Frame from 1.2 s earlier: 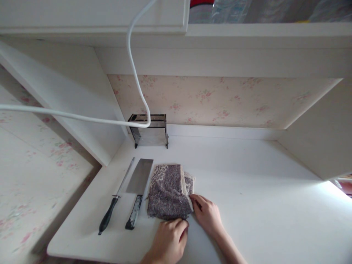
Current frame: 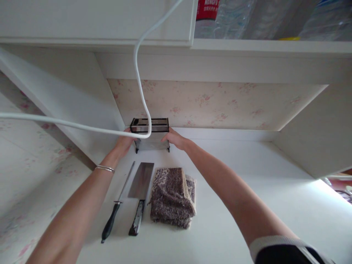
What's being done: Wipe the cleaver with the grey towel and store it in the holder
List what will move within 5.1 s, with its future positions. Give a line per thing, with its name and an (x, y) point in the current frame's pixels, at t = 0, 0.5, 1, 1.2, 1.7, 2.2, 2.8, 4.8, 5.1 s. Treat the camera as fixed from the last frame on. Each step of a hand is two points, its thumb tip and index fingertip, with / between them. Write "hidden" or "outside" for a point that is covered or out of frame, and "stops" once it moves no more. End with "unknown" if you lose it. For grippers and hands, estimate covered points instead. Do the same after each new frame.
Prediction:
metal knife holder with black frame: (151, 135) (184, 136) (198, 135) stops
grey patterned towel: (172, 197) (172, 197) (172, 197) (172, 197) (172, 197) (169, 196) (198, 196) (215, 192) (233, 182)
steel cleaver with dark handle: (141, 188) (141, 188) (141, 188) (141, 188) (141, 188) (142, 188) (147, 191) (201, 204) (203, 204)
left hand: (138, 137)/(139, 129) (169, 141)/(171, 128) (185, 141)/(184, 128) (184, 139)/(183, 126) (162, 171)/(163, 169) (146, 214)/(139, 207) (150, 212)/(150, 213) (202, 232)/(202, 229) (197, 233)/(199, 229)

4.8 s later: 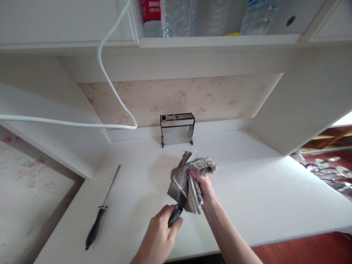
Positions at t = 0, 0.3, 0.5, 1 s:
grey patterned towel: (191, 180) (207, 168) (220, 159) hidden
steel cleaver with dark handle: (178, 193) (179, 192) (174, 185) (178, 166)
left hand: (180, 218)/(181, 216) (175, 219)/(178, 216) (167, 212)/(171, 216) (165, 203)/(167, 224)

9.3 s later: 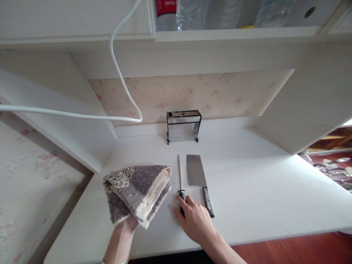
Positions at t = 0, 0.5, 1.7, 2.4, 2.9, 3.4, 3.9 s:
grey patterned towel: (137, 192) (183, 195) (239, 179) stops
steel cleaver with dark handle: (197, 177) (197, 177) (197, 177) (200, 160) (213, 103) (199, 100) (199, 99)
left hand: (121, 188)/(139, 175) (167, 198)/(180, 198) (168, 184)/(169, 185) (167, 185)/(169, 187) (167, 185)/(170, 187) (166, 185)/(169, 188) (169, 186)/(173, 189)
right hand: (178, 208)/(177, 198) (201, 192)/(193, 185) (219, 197)/(204, 191) (212, 171)/(211, 169) (232, 98)/(232, 95) (218, 88)/(217, 88) (217, 85)/(218, 86)

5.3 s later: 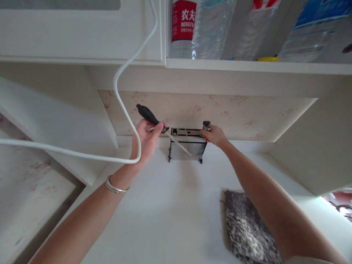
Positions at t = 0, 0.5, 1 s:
honing steel with black handle: (164, 130) (171, 109) (190, 107)
left hand: (163, 124)/(159, 123) (171, 103)/(167, 104) (194, 100)/(190, 101)

